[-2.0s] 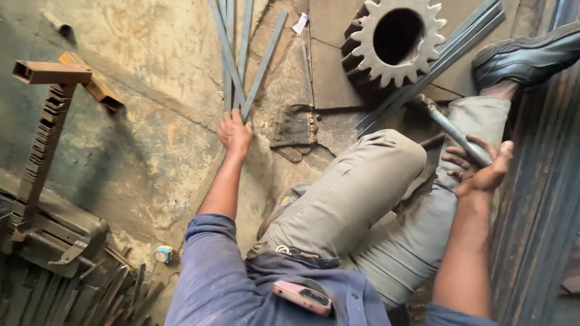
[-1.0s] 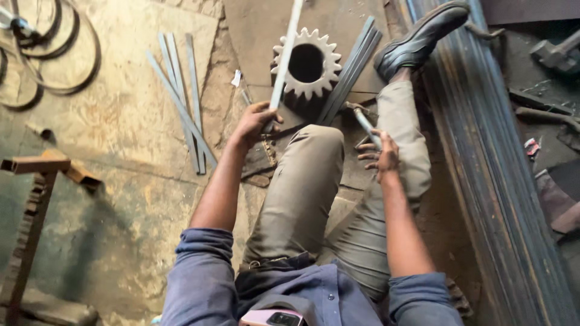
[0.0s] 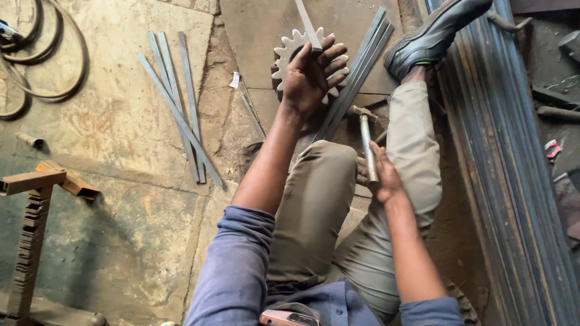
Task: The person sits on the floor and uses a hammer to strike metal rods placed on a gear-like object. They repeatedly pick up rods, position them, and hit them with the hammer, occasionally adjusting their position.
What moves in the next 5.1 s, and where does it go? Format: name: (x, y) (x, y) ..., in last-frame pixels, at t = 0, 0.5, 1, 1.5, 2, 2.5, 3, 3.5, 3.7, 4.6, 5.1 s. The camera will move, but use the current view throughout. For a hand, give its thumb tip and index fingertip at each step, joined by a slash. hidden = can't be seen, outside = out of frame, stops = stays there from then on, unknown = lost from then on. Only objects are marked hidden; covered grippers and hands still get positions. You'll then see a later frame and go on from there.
metal-handled hammer: (366, 143) (360, 144) (457, 75) (342, 60) (336, 90) (448, 34) (350, 88) (343, 118) (345, 122) (384, 90) (337, 68)
flat gray metal strip: (307, 23) (297, 56) (311, 71) (303, 78) (283, 99) (285, 111) (285, 112) (314, 57) (325, 41) (306, 82) (296, 104)
left hand: (305, 44)/(332, 39) (298, 111)/(301, 121) (272, 128)/(270, 130) (262, 136)/(260, 137) (241, 155)/(239, 152) (248, 162)/(244, 172) (255, 162)/(253, 173) (313, 80)/(325, 84) (321, 61)/(339, 63) (287, 141)/(285, 156) (280, 155)/(279, 175)
right hand: (382, 148)/(368, 143) (363, 153)/(356, 162) (417, 140)/(413, 118) (354, 110)/(351, 119) (353, 113)/(358, 118) (421, 82)/(402, 79) (349, 122)/(352, 129) (347, 150)/(355, 153) (348, 150)/(355, 155) (374, 142)/(365, 147) (352, 106)/(349, 121)

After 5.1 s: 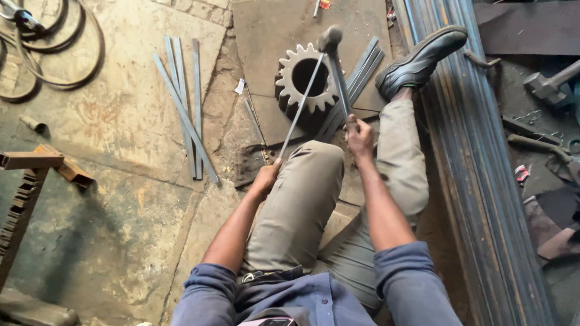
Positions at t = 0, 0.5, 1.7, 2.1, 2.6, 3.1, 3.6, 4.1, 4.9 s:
metal-handled hammer: (339, 80) (351, 58) (337, 123) (340, 125) (339, 123) (337, 125) (342, 122) (431, 66) (342, 124)
flat gray metal strip: (301, 107) (298, 111) (284, 101) (284, 101) (266, 91) (270, 85) (252, 77) (316, 100) (338, 64)
left hand: (280, 159)/(277, 177) (272, 164)/(268, 172) (273, 147)/(267, 152) (284, 148)/(276, 150) (301, 137)/(298, 148) (300, 135)/(296, 138) (247, 143)/(250, 146) (267, 162)/(264, 169) (306, 121)/(308, 119)
right hand: (351, 115)/(347, 129) (349, 98)/(346, 113) (340, 153)/(343, 166) (343, 157)/(343, 169) (339, 171)/(338, 165) (344, 171)/(342, 165) (342, 162)/(339, 168) (406, 111)/(393, 117) (345, 159)/(347, 164)

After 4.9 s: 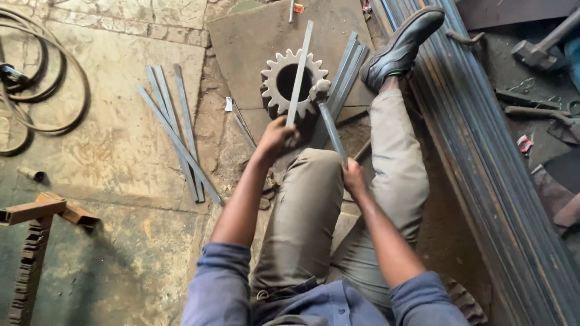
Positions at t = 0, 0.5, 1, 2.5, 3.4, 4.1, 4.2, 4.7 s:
metal-handled hammer: (331, 125) (332, 132) (332, 125) (326, 99) (332, 120) stops
flat gray metal strip: (299, 77) (322, 36) (318, 53) (269, 128) (302, 43) (302, 35) (302, 35) (295, 37)
left hand: (294, 128)/(296, 125) (320, 65)/(337, 68) (314, 74)/(327, 82) (236, 180)/(234, 177) (305, 67)/(318, 71) (302, 53)/(317, 63) (303, 50)/(317, 63) (291, 56)/(310, 74)
right hand: (339, 159)/(342, 164) (337, 161)/(340, 166) (340, 158)/(336, 170) (345, 124)/(347, 129) (344, 147)/(346, 163) stops

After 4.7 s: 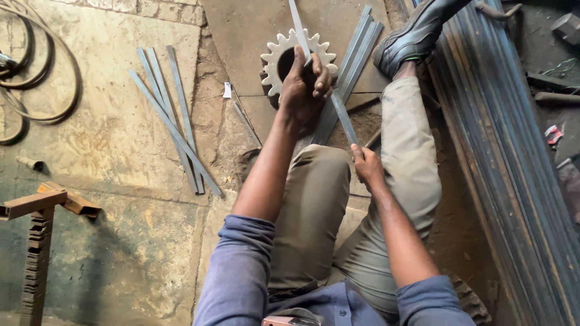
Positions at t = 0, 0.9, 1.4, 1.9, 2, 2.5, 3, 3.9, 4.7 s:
metal-handled hammer: (343, 116) (344, 113) (355, 96) (350, 78) (355, 72) (352, 118) (356, 149) (369, 135) (374, 139)
flat gray metal strip: (299, 29) (300, 50) (300, 94) (294, 119) (291, 124) (307, 102) (349, 86) stops
left hand: (295, 48)/(317, 69) (297, 57)/(318, 65) (277, 152)/(276, 166) (266, 178)/(269, 189) (264, 181)/(266, 193) (282, 162)/(279, 164) (280, 172)/(282, 168) (285, 122)/(286, 110) (332, 139)/(308, 130)
right hand: (354, 145)/(355, 161) (355, 144)/(355, 160) (363, 140)/(358, 151) (358, 121)/(355, 136) (361, 120)/(357, 133) (351, 151)/(348, 164) (343, 170)/(346, 168) (357, 148)/(356, 138) (379, 137)/(378, 135)

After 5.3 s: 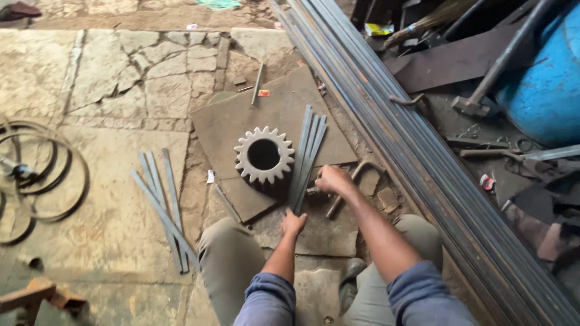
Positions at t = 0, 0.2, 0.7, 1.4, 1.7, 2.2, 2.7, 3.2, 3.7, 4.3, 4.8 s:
metal-handled hammer: (319, 189) (316, 189) (317, 186) (326, 191) (317, 194) (313, 188) (312, 189) (315, 189) (329, 200) (334, 207) (336, 210)
flat gray metal strip: (166, 217) (166, 217) (166, 217) (166, 217) (166, 217) (140, 194) (164, 210) (177, 208) (248, 161) (249, 187) (252, 187)
left hand: (307, 212)/(286, 203) (306, 204)/(286, 194) (282, 167)/(269, 148) (191, 195)/(192, 193) (193, 226)/(176, 226) (192, 240)/(177, 238) (211, 239)/(208, 237) (213, 245)/(212, 252) (250, 210)/(251, 212) (242, 237)/(242, 225) (242, 232)/(245, 227)
right hand: (320, 182)/(319, 178) (320, 182)/(319, 180) (319, 186)/(317, 182) (329, 192)/(331, 189) (328, 198)/(328, 195) (331, 203)/(328, 195) (326, 204)/(323, 197) (332, 210)/(332, 202) (335, 215)/(336, 207) (336, 215)/(338, 205) (347, 215)/(344, 209)

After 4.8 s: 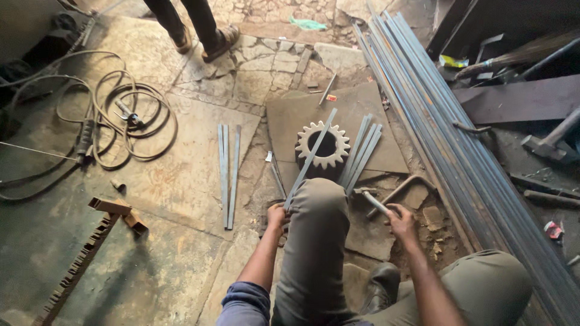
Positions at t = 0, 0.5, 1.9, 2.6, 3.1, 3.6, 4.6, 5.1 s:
metal-handled hammer: (378, 205) (369, 200) (359, 194) (358, 195) (358, 158) (356, 174) (361, 182) (381, 146)
flat gray metal strip: (311, 158) (321, 134) (326, 140) (335, 136) (333, 139) (333, 135) (340, 137) (338, 141)
left hand: (287, 202)/(290, 199) (317, 170)/(321, 173) (310, 186)/(313, 194) (319, 182)/(322, 190) (317, 186)/(320, 197) (322, 177)/(326, 187) (335, 153)/(341, 157) (319, 178)/(314, 181)
right hand: (388, 211)/(386, 206) (380, 211)/(377, 207) (365, 225)/(359, 223) (360, 227)/(353, 227) (363, 189)/(360, 192) (365, 197)/(362, 205) (371, 205)/(366, 220) (382, 178)/(374, 185)

